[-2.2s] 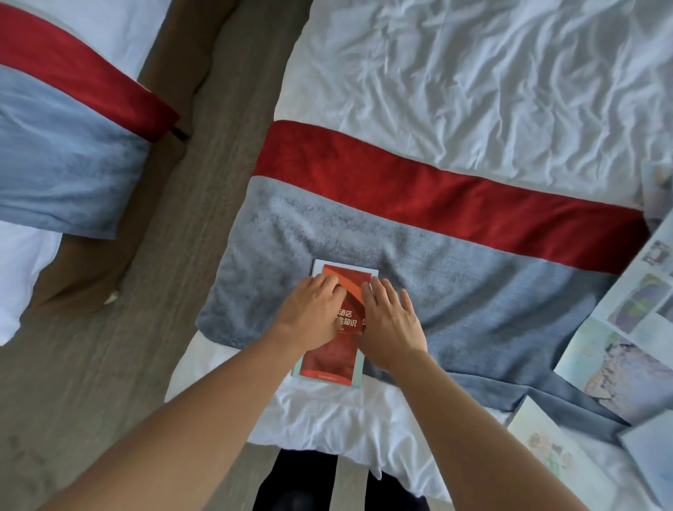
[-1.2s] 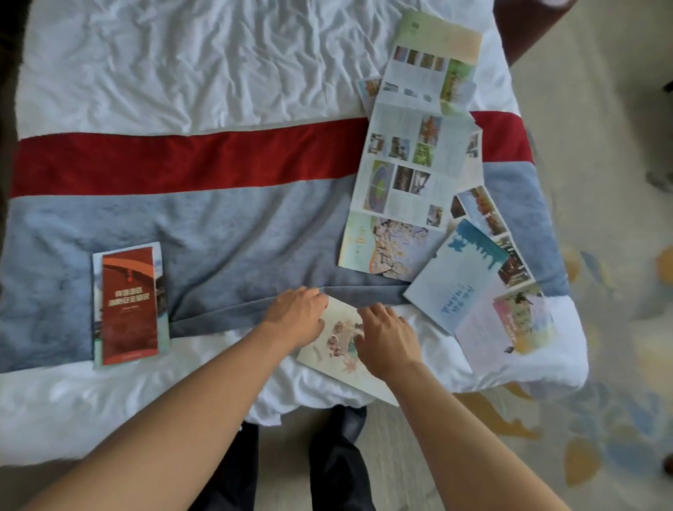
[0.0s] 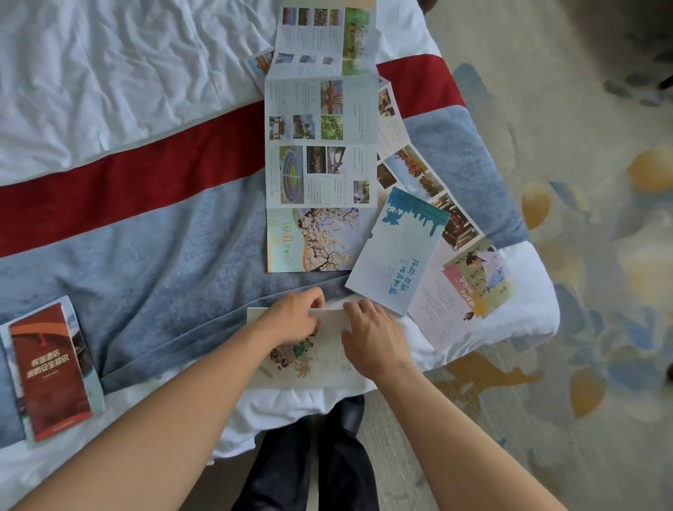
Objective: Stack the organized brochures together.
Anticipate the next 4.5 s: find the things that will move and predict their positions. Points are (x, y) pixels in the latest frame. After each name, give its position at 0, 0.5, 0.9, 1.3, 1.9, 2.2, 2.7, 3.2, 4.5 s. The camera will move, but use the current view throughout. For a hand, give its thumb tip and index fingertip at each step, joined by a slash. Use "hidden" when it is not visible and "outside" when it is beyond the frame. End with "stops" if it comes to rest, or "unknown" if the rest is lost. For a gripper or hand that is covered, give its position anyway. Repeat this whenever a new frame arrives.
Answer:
beige illustrated food booklet: (311, 350) (336, 277) (395, 253) (430, 248) (400, 246) (404, 243) (398, 239) (402, 236) (408, 225)
white and teal brochure: (396, 251) (396, 251) (396, 251) (380, 243) (330, 254) (336, 254) (319, 252) (311, 233) (325, 221)
left hand: (315, 316)/(319, 310) (315, 248)/(312, 244) (358, 232)/(360, 232) (375, 257)/(365, 249) (314, 212)/(335, 218) (335, 222)/(316, 202) (314, 270)/(298, 277) (280, 231)/(279, 218) (360, 244)/(304, 201)
right hand: (347, 323)/(348, 305) (376, 255)/(421, 225) (432, 258)/(436, 223) (464, 251)/(464, 216) (432, 242)/(428, 208) (439, 242)/(435, 209) (432, 239)/(426, 205) (435, 237)/(431, 202) (437, 232)/(443, 203)

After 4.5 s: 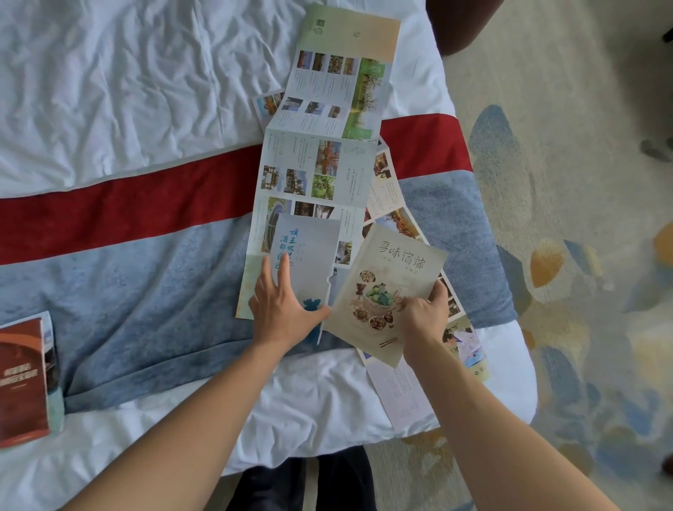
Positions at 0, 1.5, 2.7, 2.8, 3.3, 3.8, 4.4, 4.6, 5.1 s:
white and teal brochure: (302, 276) (349, 298) (333, 290) (316, 286) (164, 323) (15, 381) stops
left hand: (330, 309)/(282, 255) (336, 294)/(315, 266) (313, 292)/(298, 268) (296, 294)/(281, 270) (123, 345)/(94, 324) outside outside outside (8, 402)/(7, 362)
right hand: (410, 310)/(423, 278) (386, 308)/(390, 282) (348, 309)/(357, 272) (332, 308)/(340, 268) (175, 351)/(169, 300) (30, 407)/(23, 359) (24, 399)/(22, 360) (27, 401)/(27, 361) (32, 405)/(15, 360)

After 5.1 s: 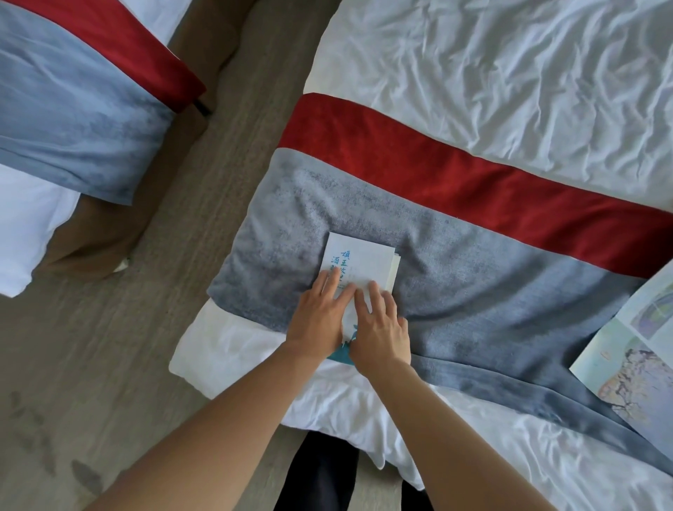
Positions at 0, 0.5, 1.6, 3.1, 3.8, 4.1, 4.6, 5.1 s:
green cherry blossom fold-out brochure: (638, 348) (638, 348) (638, 348) outside outside outside outside outside
left hand: (337, 317)/(352, 281) (370, 302)/(376, 271) (651, 351)/(640, 321) (638, 305)/(669, 291) (662, 309)/outside (650, 315)/(661, 287) outside outside
right hand: (356, 333)/(361, 284) (406, 322)/(406, 287) outside outside outside outside outside outside

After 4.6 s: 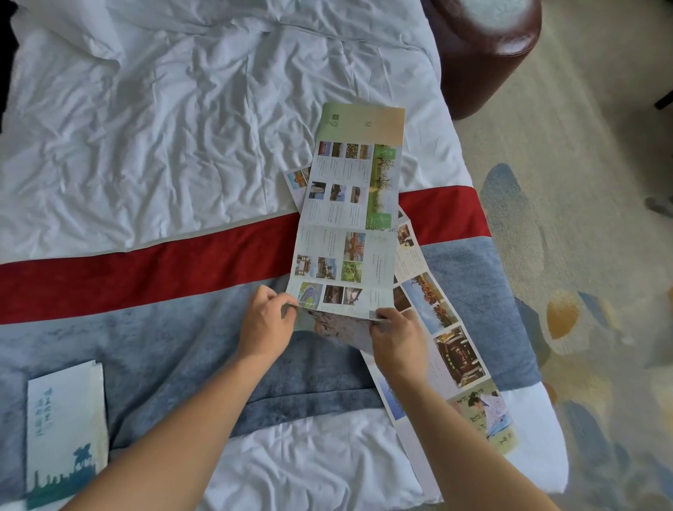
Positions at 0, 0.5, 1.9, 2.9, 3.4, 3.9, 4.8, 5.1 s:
green cherry blossom fold-out brochure: (345, 232) (342, 257) (333, 257) (335, 279) (334, 281) (328, 286) (296, 300) (284, 325)
left hand: (289, 311)/(292, 307) (293, 312)/(290, 319) (286, 310)/(296, 306) (307, 318)/(309, 266) (304, 311)/(313, 267) (295, 303)/(291, 259) (307, 330)/(295, 279) (293, 322)/(283, 321)
right hand: (378, 324)/(378, 313) (375, 326)/(382, 321) (361, 326)/(356, 311) (357, 320)/(350, 278) (347, 317)/(352, 272) (359, 304)/(379, 267) (320, 302)/(333, 288) (299, 296)/(310, 283)

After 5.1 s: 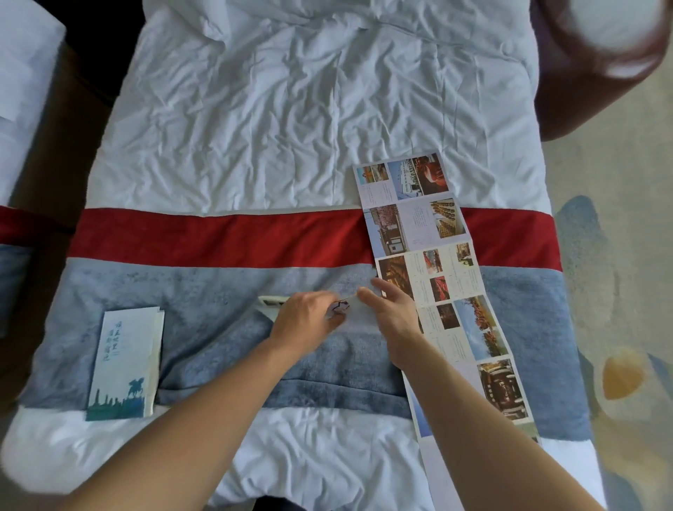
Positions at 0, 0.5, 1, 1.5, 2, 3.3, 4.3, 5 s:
green cherry blossom fold-out brochure: (336, 314) (297, 326) (227, 354) (125, 367) (126, 362) (135, 343) stops
left hand: (343, 313)/(334, 310) (272, 295)/(270, 311) (199, 347)/(197, 319) (94, 368)/(104, 337) (105, 377)/(110, 341) (122, 352)/(129, 338) (376, 305)/(374, 283) (384, 258)/(376, 241)
right hand: (355, 290)/(366, 280) (318, 329)/(335, 303) (243, 349)/(242, 312) (134, 369)/(143, 328) (134, 375)/(135, 339) (153, 359)/(152, 340) (415, 331)/(413, 313) (422, 321)/(424, 304)

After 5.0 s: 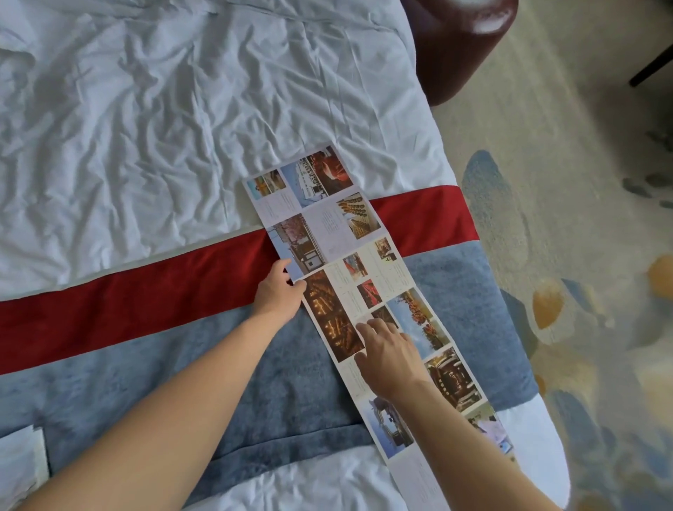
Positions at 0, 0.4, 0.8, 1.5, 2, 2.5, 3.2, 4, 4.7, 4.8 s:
pink photo fold-out brochure: (371, 311) (378, 306) (361, 314) (374, 336) (373, 339) (373, 344) (381, 369) (340, 320) (364, 359) (363, 353)
left hand: (302, 280)/(289, 261) (310, 277)/(303, 254) (286, 267)/(289, 265) (306, 296)/(293, 259) (310, 270)/(287, 230) (314, 250)/(315, 274) (328, 306)/(331, 301) (307, 286)/(307, 289) (340, 352)/(348, 330) (337, 341)/(348, 334)
right hand: (356, 343)/(355, 321) (347, 330)/(354, 297) (340, 303)/(348, 254) (347, 354)/(351, 327) (372, 348)/(376, 320) (372, 334)/(386, 298) (403, 365)/(426, 342) (409, 322)/(396, 327) (424, 353)/(410, 362) (421, 350)/(405, 357)

